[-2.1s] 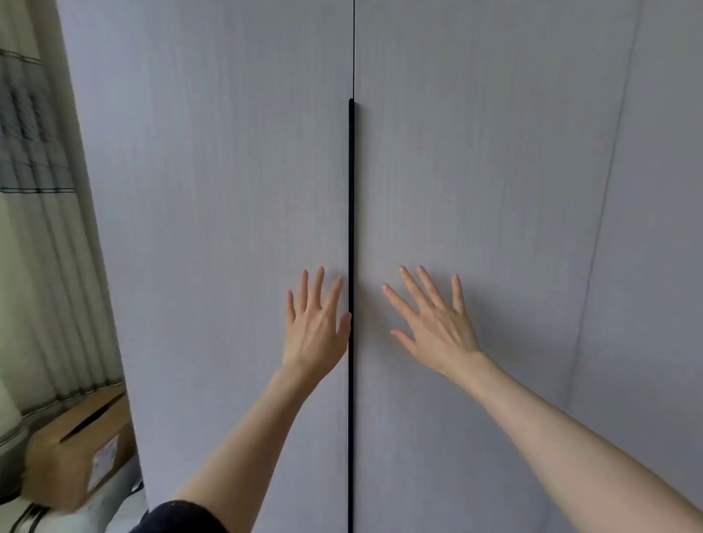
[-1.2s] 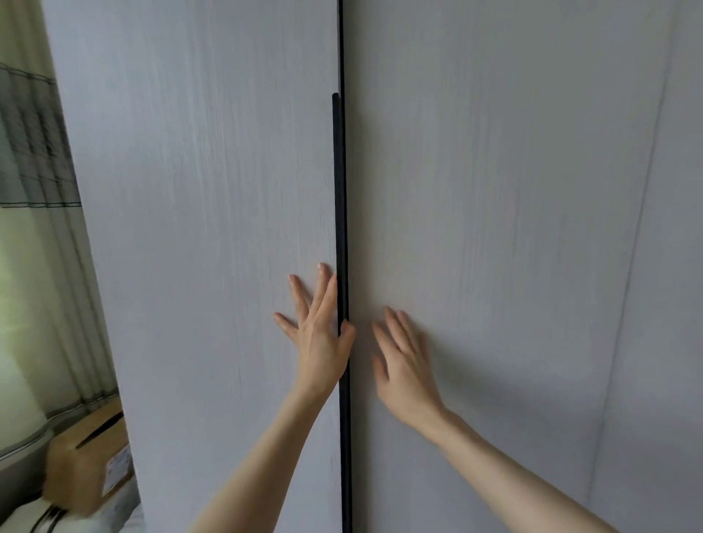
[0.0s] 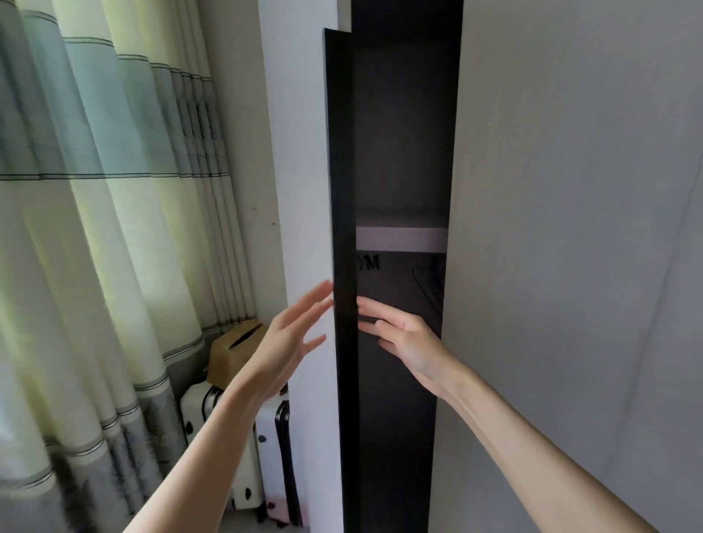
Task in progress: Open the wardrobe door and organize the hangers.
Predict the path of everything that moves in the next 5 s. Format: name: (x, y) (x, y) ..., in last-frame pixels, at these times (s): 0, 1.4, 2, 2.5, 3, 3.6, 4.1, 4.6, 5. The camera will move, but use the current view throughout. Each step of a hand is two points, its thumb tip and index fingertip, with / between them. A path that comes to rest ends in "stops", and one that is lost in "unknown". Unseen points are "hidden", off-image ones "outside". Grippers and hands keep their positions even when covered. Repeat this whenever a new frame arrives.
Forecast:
wardrobe door with black handle: (308, 242) (258, 414) stops
plain wardrobe door: (560, 264) (557, 223) (553, 259) (637, 310) outside outside stops
white wire hanger: hidden hidden hidden (542, 298) (542, 298) (542, 298) (542, 298) (542, 298) (517, 295)
left hand: (331, 301)/(335, 278) (450, 271)/(439, 250) (451, 276)/(480, 282) (591, 323)/(651, 348) outside (610, 439)/(631, 435) (449, 347)/(450, 340) (464, 314)/(435, 296) (447, 319)/(430, 299)
right hand: (372, 321)/(350, 300) (486, 297)/(484, 260) (501, 312)/(505, 276) (685, 397)/(658, 354) outside (691, 477)/(672, 457) (542, 348)/(549, 345) (536, 313)/(564, 317) (516, 316)/(523, 305)

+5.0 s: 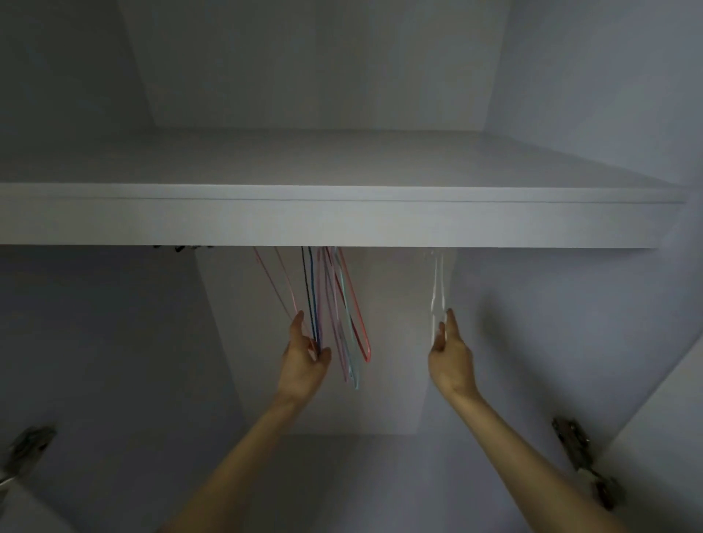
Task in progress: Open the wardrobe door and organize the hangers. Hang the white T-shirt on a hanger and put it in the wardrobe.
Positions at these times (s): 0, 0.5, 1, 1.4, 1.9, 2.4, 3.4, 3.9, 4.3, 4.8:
bunch of colored hangers: (330, 306) (262, 306) (176, 305) (225, 319) stops
white wire hanger: (443, 291) (282, 306) (198, 307) (228, 305) hidden hidden hidden hidden hidden hidden
white wire hanger: (434, 297) (275, 307) (188, 307) (223, 304) hidden hidden hidden hidden hidden hidden
left hand: (326, 347)/(299, 307) (225, 360)/(225, 333) (168, 384)/(179, 358) (252, 435)/(268, 404) outside unknown
right hand: (440, 331)/(451, 306) (275, 338)/(290, 306) (197, 339)/(228, 310) (310, 434)/(331, 405) outside unknown

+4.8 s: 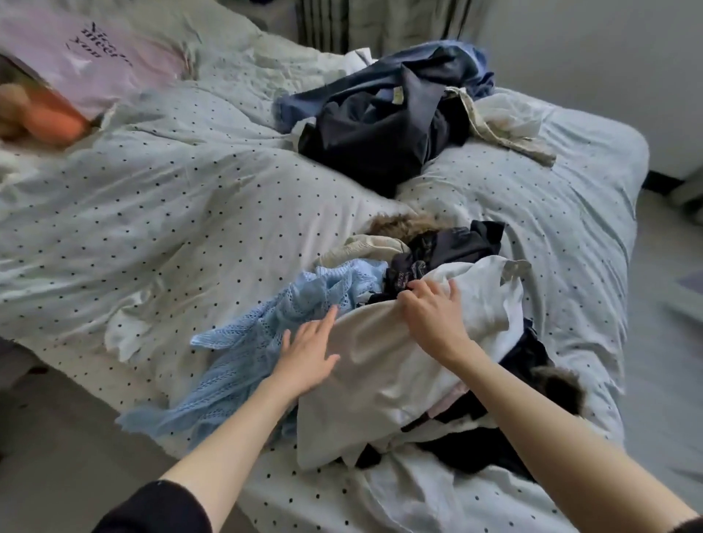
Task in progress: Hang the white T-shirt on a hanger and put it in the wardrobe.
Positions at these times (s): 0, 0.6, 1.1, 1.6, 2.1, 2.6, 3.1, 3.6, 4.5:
white printed T-shirt: (395, 357) (414, 360) (437, 388) (390, 379) (398, 383) outside hidden hidden outside
left hand: (337, 351)/(332, 305) (344, 342)/(352, 330) (474, 349)/(473, 362) (373, 284)/(375, 305) (374, 251)/(378, 249) outside unknown
right hand: (414, 308)/(403, 297) (504, 330)/(495, 329) (509, 339)/(503, 337) (501, 319)/(491, 300) (598, 260)/(584, 270) unknown

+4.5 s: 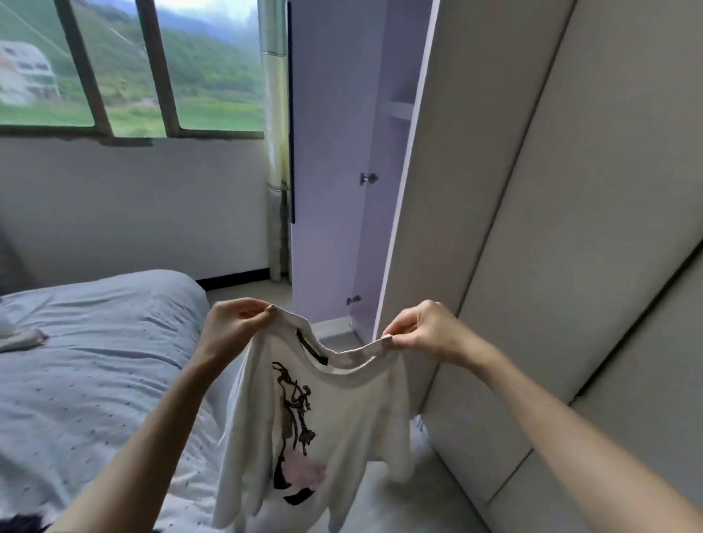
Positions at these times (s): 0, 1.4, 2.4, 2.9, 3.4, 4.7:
white wire hanger: hidden (436, 163) (436, 163) (434, 162) (438, 166) (425, 226)
white printed T-shirt: (308, 423) (328, 214) (375, 203) (364, 184) (362, 181) (373, 203)
left hand: (275, 310)/(278, 305) (319, 189)/(320, 192) (368, 186)/(366, 186) (376, 165)/(373, 163) (378, 164)/(375, 159) (397, 183)/(393, 180)
right hand: (384, 343)/(381, 342) (369, 190)/(367, 187) (404, 183)/(405, 184) (415, 163)/(417, 164) (428, 160)/(425, 157) (434, 211)/(426, 208)

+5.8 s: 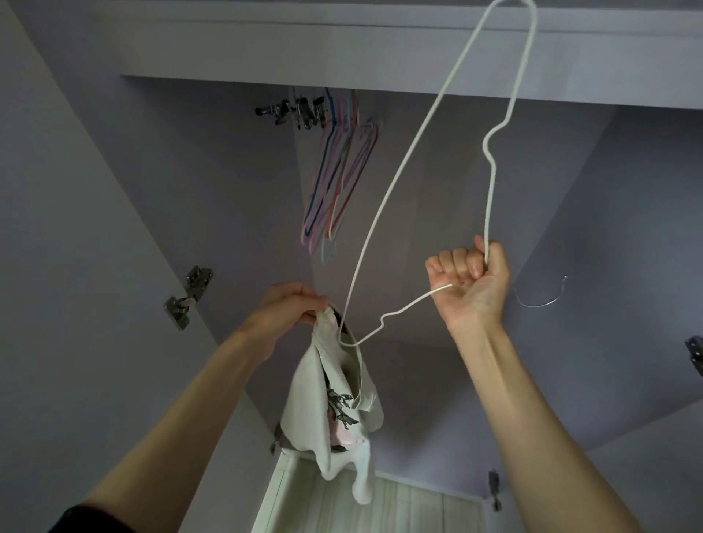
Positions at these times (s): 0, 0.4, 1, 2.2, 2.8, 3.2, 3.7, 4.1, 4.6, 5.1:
white wire hanger: (439, 209) (384, 298) (394, 300) (371, 295) (402, 275) (398, 284) (392, 246) (399, 241) (349, 237) (375, 232)
white printed T-shirt: (332, 401) (337, 392) (337, 374) (290, 368) (344, 366) (360, 361) (373, 376) (361, 364) (346, 351) (360, 363)
left hand: (330, 300)/(322, 305) (314, 268)/(310, 273) (288, 259)/(290, 263) (222, 210)/(223, 213) (219, 242)/(216, 251) (267, 223)/(259, 230) (317, 255)/(313, 241) (305, 240)/(314, 240) (265, 262)/(277, 263) (290, 251)/(296, 251)
right hand: (468, 241)/(480, 277) (419, 265)/(432, 294) (425, 279)/(424, 282) (377, 291)/(368, 289) (394, 272)/(396, 280) (383, 280)/(394, 283) (371, 235)/(375, 246) (385, 249)/(380, 241) (469, 257)/(466, 256) (504, 277)/(499, 266)

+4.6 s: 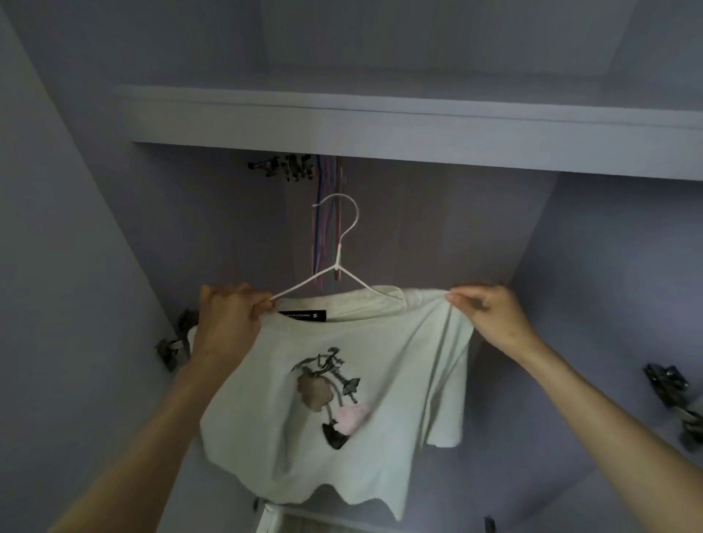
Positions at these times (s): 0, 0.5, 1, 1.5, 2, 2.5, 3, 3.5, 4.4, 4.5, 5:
white wire hanger: (337, 280) (360, 275) (406, 314) (486, 297) (495, 312) (486, 281) (486, 285) (532, 329) (583, 269) (585, 254) (591, 219)
white printed T-shirt: (335, 390) (350, 401) (362, 437) (422, 419) (405, 387) (433, 401) (438, 410) (482, 442) (557, 368) (557, 351) (539, 317)
left hand: (257, 305)/(269, 306) (281, 294)/(287, 294) (321, 316)/(305, 281) (317, 312)/(303, 303) (312, 285)/(318, 288) (375, 292)/(369, 283) (385, 288)/(387, 286) (430, 309)/(436, 298) (471, 211)/(549, 149) (473, 209)/(552, 148) (481, 202)/(553, 150)
right hand: (446, 296)/(444, 295) (479, 314)/(474, 304) (393, 307)/(386, 323) (492, 278)/(469, 291) (495, 302)/(480, 315) (478, 268)/(466, 283) (524, 320)/(521, 311) (531, 323)/(516, 322) (578, 283)/(564, 251) (579, 269)/(568, 235) (585, 221)/(584, 199)

